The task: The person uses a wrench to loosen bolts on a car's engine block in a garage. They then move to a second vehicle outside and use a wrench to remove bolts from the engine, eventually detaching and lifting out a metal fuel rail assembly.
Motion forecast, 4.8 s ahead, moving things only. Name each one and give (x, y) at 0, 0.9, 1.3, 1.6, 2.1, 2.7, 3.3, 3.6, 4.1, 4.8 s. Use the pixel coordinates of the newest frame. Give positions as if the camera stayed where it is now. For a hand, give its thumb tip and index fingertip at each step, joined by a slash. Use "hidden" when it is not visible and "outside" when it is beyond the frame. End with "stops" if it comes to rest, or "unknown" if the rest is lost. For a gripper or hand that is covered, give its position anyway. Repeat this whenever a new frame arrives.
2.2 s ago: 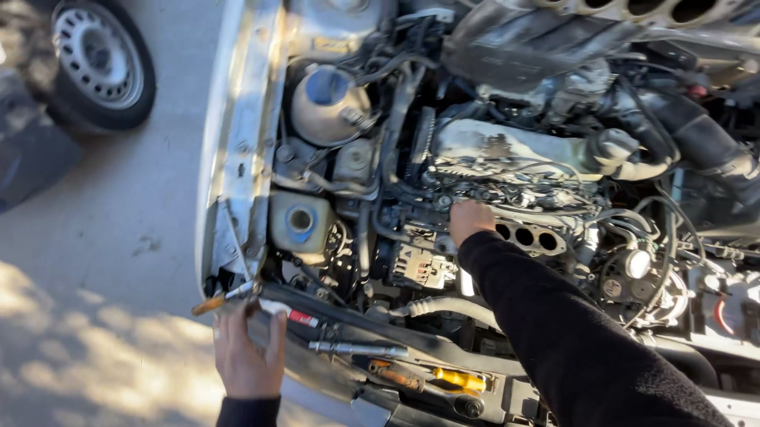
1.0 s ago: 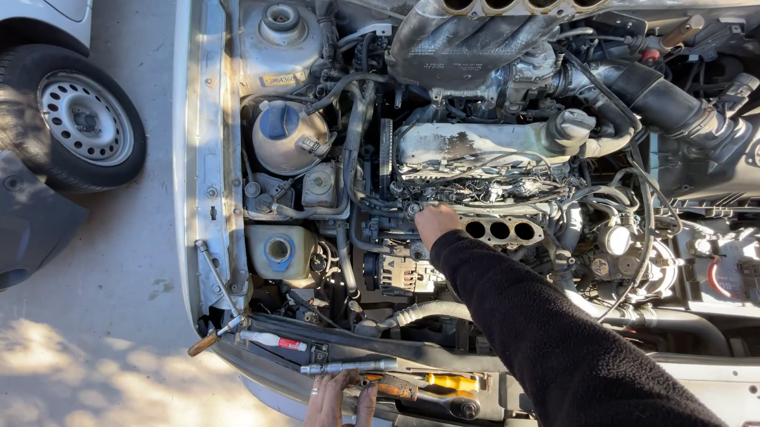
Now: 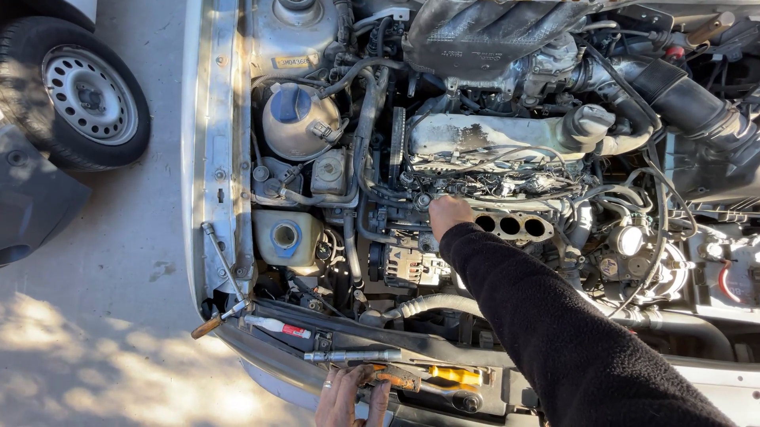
left hand: (385, 383)/(371, 373) (382, 385)/(370, 375) (380, 385)/(371, 375) (380, 387)/(370, 375) (378, 389)/(368, 377) (380, 392)/(369, 380) stops

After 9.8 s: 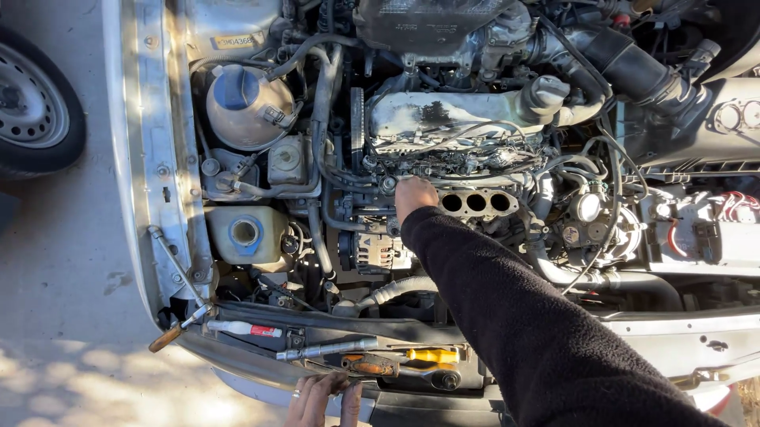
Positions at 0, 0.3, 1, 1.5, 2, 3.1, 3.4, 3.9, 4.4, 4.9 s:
left hand: (358, 390)/(342, 378) (360, 389)/(345, 378) (360, 389)/(346, 378) (359, 391)/(345, 378) (358, 389)/(344, 378) (359, 389)/(345, 379) (358, 387)/(344, 379) (358, 385)/(344, 379) (367, 390)/(355, 381) (426, 388)/(413, 378)
right hand: (408, 199)/(412, 201) (407, 198)/(411, 201) (408, 199)/(413, 201) (410, 203)/(417, 204) (407, 201)/(413, 202) (408, 199)/(417, 201) (406, 202)/(414, 200) (408, 203)/(414, 201) (464, 338)/(468, 333) (463, 364)/(463, 358)

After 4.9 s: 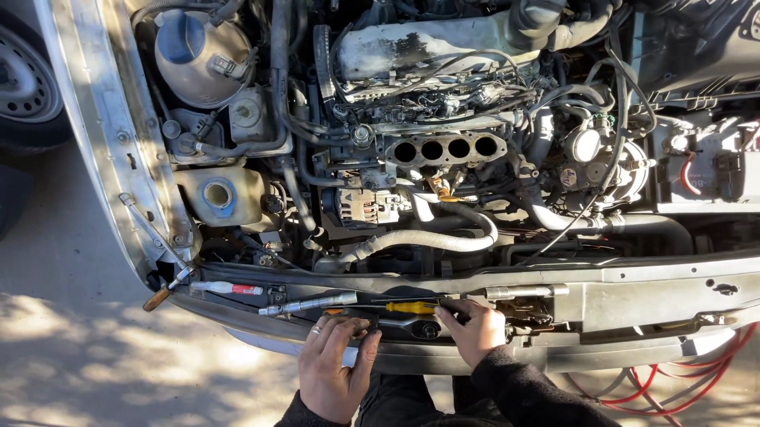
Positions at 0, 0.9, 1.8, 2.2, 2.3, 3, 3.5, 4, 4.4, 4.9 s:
left hand: (378, 337)/(366, 328) (370, 176)/(359, 165) (375, 150)/(367, 120) (382, 144)/(367, 121) (381, 140)/(365, 125) (390, 130)/(373, 124) stops
right hand: (439, 311)/(441, 306) (502, 250)/(510, 237) (508, 124)/(520, 128) (516, 109)/(517, 115) (518, 108)/(518, 115) (517, 117)/(511, 116) (517, 118)/(511, 115) (518, 116)/(512, 115) (526, 110)/(523, 115) (508, 110)/(517, 113)

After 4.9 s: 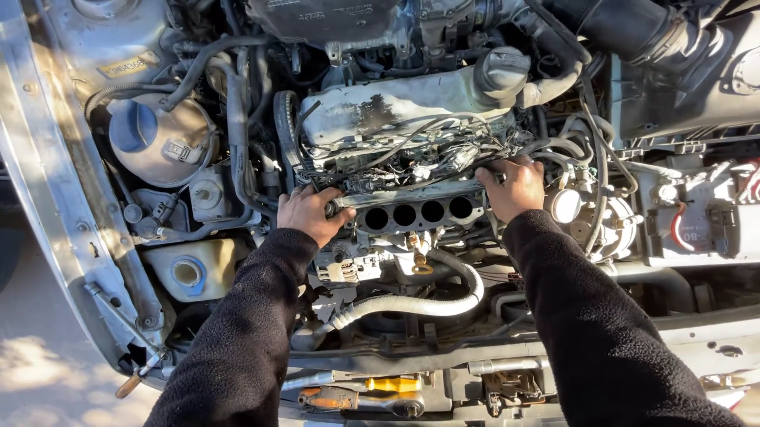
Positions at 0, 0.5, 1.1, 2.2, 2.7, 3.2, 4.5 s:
metal fuel rail assembly: (414, 192) (412, 189) (414, 185) (409, 169) (407, 165) (410, 161) (406, 173)
black injector wiring harness: (410, 168) (403, 164) (405, 157) (400, 168) (398, 166) (397, 160) (402, 177)
right hand: (479, 172)/(490, 172) (433, 174)/(452, 147) (438, 136)/(455, 136) (450, 139)/(462, 138) (447, 135)/(462, 136) (441, 132)/(461, 127) (497, 157)/(483, 149)

